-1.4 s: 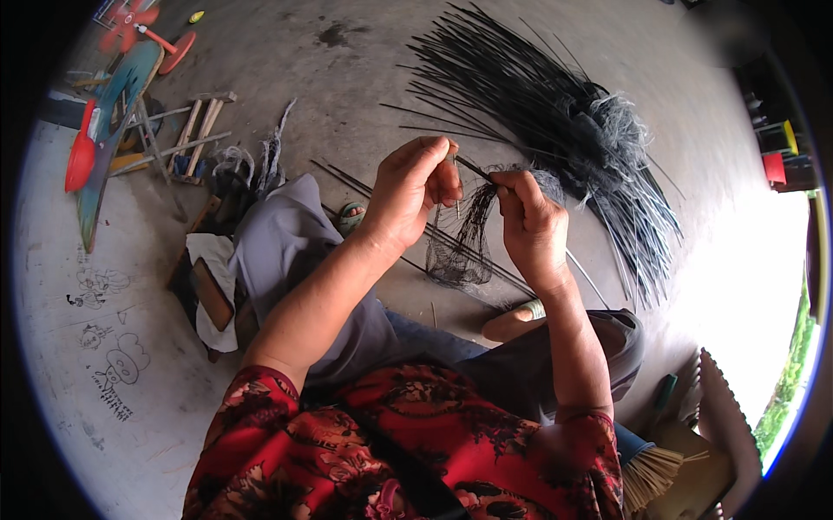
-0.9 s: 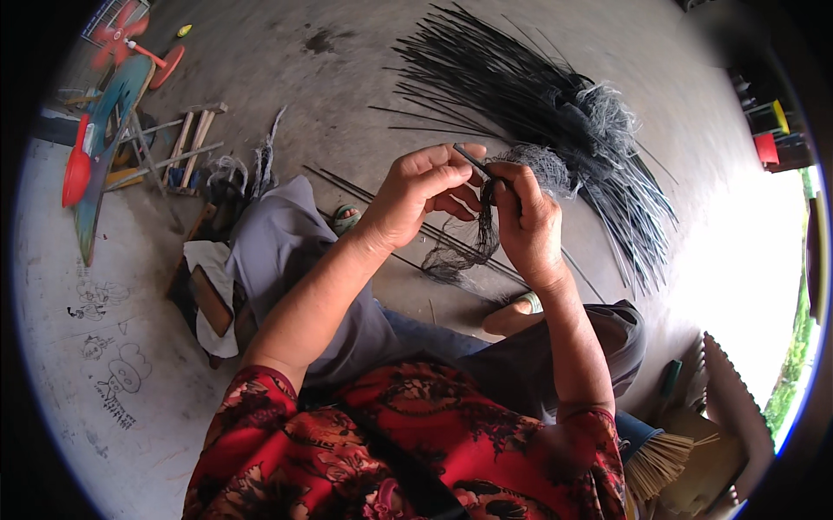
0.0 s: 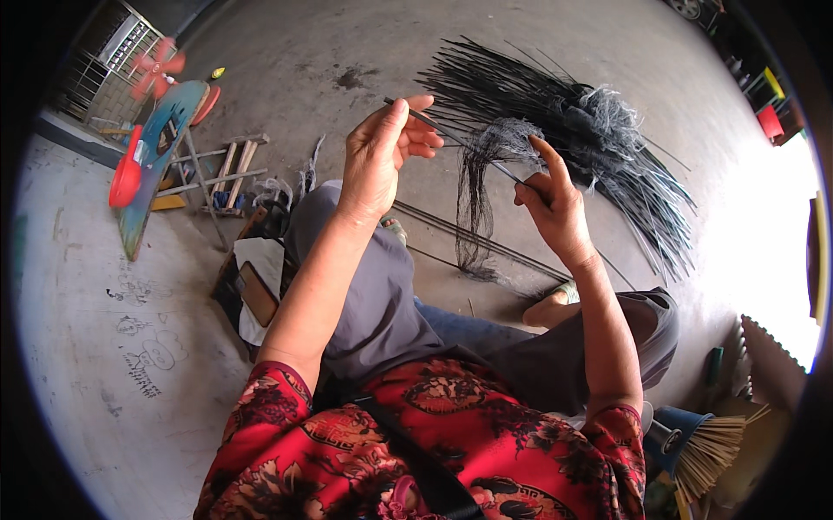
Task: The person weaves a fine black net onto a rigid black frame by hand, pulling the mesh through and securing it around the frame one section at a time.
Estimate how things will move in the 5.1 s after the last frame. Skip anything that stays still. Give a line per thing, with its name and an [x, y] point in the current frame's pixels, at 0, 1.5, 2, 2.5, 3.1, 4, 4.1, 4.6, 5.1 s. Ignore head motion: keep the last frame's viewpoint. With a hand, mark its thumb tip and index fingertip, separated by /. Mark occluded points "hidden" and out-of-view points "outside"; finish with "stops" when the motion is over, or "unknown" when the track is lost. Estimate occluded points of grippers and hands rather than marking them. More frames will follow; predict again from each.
fine black mesh net: [478, 185] [475, 180] [469, 190] [464, 183] [479, 180] [499, 135] [461, 163] [543, 163] [542, 160]
long thin black rod: [501, 169] [502, 164] [508, 169] [507, 165] [500, 165] [559, 150] [570, 154] [500, 145] [512, 135]
left hand: [386, 104]/[416, 104] [401, 129]/[411, 130] [389, 125]/[399, 124] [396, 124]/[407, 124] [449, 168]/[458, 152] [495, 88]/[482, 91] [450, 65]/[441, 75] [580, 103]/[562, 85] [579, 102]/[557, 80]
right hand: [507, 189]/[524, 137] [518, 184]/[517, 149] [522, 191]/[518, 180] [519, 187]/[515, 176] [508, 175]/[510, 146] [595, 177]/[606, 161] [630, 195]/[633, 199] [548, 161]/[549, 159] [552, 148]/[554, 144]

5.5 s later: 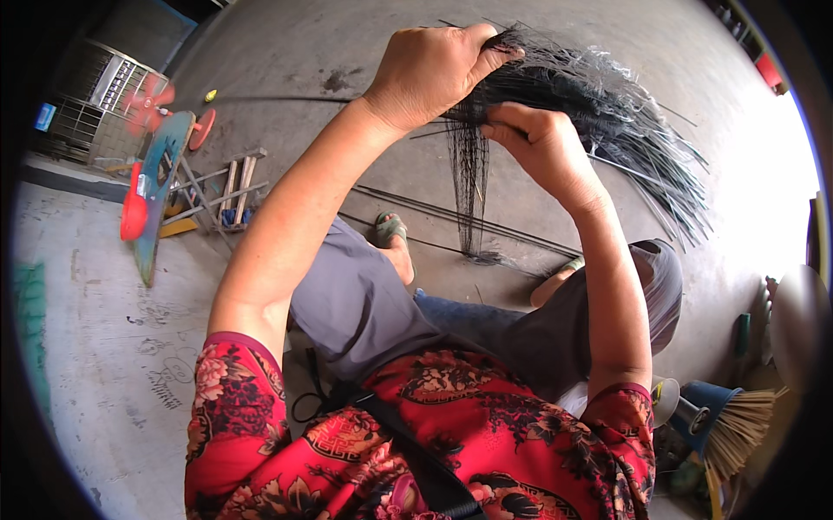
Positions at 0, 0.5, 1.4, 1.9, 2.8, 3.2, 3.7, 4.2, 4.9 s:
fine black mesh net: [471, 136] [461, 196] [461, 220] [475, 236] [468, 226] [470, 242] [466, 226] [468, 227] [453, 230]
long thin black rod: [449, 117] [492, 118] [462, 229] [452, 235] [418, 232] stops
long thin black rod: hidden hidden [495, 218] [495, 218] [495, 218] [495, 218] [495, 218] [495, 209] [523, 174]
left hand: [502, 59]/[468, 39] [348, 87]/[320, 79] [465, 246]/[465, 254] [466, 247]/[473, 252] [428, 212]/[429, 215] [454, 258]/[455, 264] [428, 224]/[433, 232] [477, 272]/[473, 288] [449, 243]/[458, 248]
right hand: [473, 130]/[478, 123] [576, 131]/[577, 142] [511, 227]/[509, 226] [506, 254]/[509, 252] [478, 211]/[473, 229] [469, 248]/[466, 258] [542, 235]/[535, 243] [506, 220]/[505, 218] [541, 202]/[543, 196]

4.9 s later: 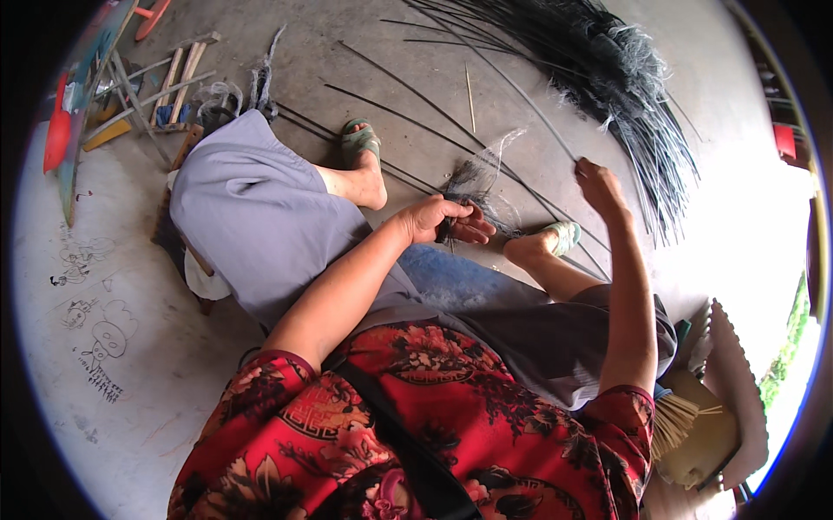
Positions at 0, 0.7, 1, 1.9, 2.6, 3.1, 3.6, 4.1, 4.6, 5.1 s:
long thin black rod: [562, 143] [514, 192] [497, 183] [561, 222] stops
left hand: [461, 208]/[472, 217] [453, 237]/[460, 249] [442, 188]/[462, 195] [440, 173]/[464, 183] [441, 178]/[464, 189] [447, 186]/[469, 195] [447, 189]/[468, 203] [443, 186]/[466, 199] stops
right hand: [568, 178]/[572, 172] [502, 204]/[501, 197] [484, 197]/[480, 185] [501, 205]/[493, 200] [497, 204]/[484, 194] [493, 205]/[485, 198] [475, 217]/[463, 207] [497, 215]/[482, 206] stops

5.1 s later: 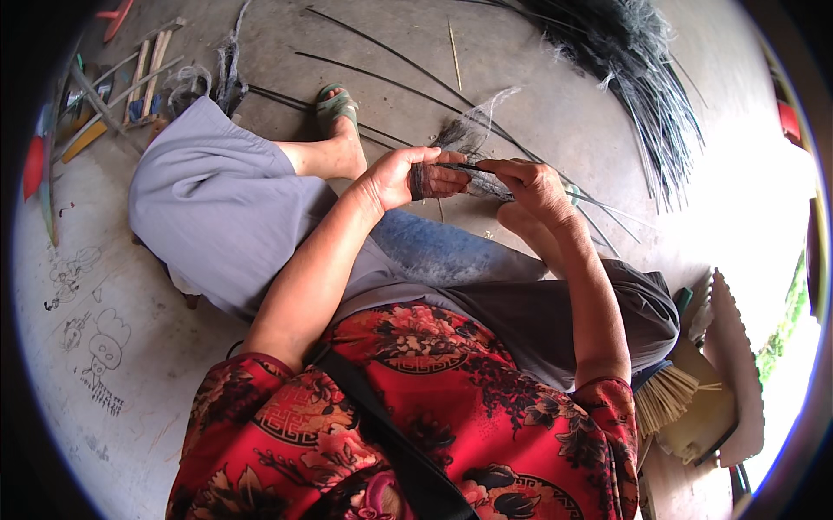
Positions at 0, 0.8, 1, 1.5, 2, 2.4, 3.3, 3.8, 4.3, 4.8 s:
right hand: [493, 179]/[475, 166] [480, 172]/[472, 166] [454, 175]/[447, 160] [464, 172]/[457, 159] [478, 168]/[472, 161] [476, 168]/[471, 162] [473, 180]/[468, 172] [463, 176]/[452, 155] [470, 171]/[461, 159] [482, 172]/[475, 161]

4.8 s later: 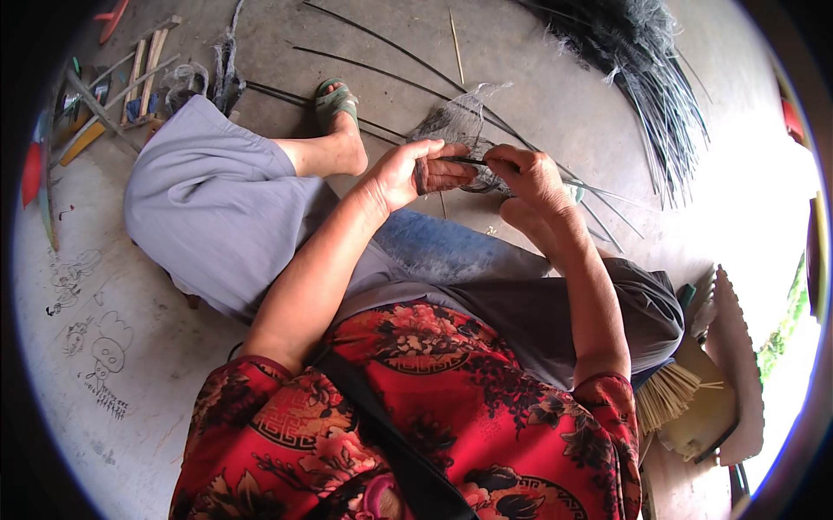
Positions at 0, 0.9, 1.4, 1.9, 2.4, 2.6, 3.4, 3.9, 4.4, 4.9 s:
fine black mesh net: [458, 140] [451, 123] [453, 129] [451, 135] [469, 146] [464, 133] [471, 143] [471, 143] [468, 137] [464, 127]
long thin black rod: [568, 183] [558, 186] [561, 179] [552, 200] [579, 186] [575, 193] [578, 184] [579, 185] [575, 184] [561, 186]
left hand: [428, 137]/[456, 152] [424, 131]/[453, 144] [426, 131]/[455, 144] [424, 135]/[430, 149] [379, 96]/[420, 126] [431, 117]/[466, 150] [429, 129]/[459, 142] stops
right hand: [486, 165]/[478, 154] [456, 164]/[453, 152] [459, 161]/[452, 149] [446, 172]/[438, 167] [494, 152]/[493, 148] [477, 163]/[475, 159] [496, 165]/[487, 154] [497, 166]/[484, 153] [484, 172]/[473, 155] [463, 164]/[456, 154]

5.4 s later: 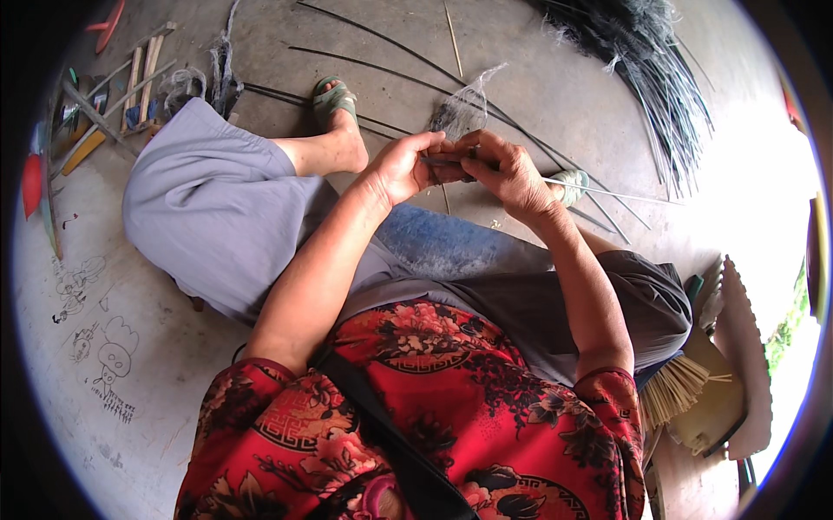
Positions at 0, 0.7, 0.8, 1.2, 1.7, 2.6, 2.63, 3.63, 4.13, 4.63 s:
fine black mesh net: [459, 125] [467, 144] [464, 139] [460, 136] [458, 149] [471, 142] [471, 142] [461, 125] [472, 136] [442, 154]
long thin black rod: [557, 182] [569, 180] [563, 179] [553, 205] [571, 196] [578, 187] [578, 187] [562, 200] [427, 88] [462, 160]
left hand: [427, 132]/[456, 144] [427, 135]/[456, 149] [429, 135]/[457, 148] [428, 128]/[439, 146] [374, 105]/[394, 136] [430, 133]/[460, 148] [429, 132]/[459, 148] [439, 145]/[462, 147] unknown
right hand: [458, 162]/[457, 159] [482, 156]/[470, 148] [466, 160]/[465, 152] [441, 172]/[427, 163] [481, 173]/[471, 164] [485, 166]/[476, 157] [484, 165]/[475, 156] [459, 155]/[456, 152] [529, 169]/[530, 155] [481, 165]/[482, 163]

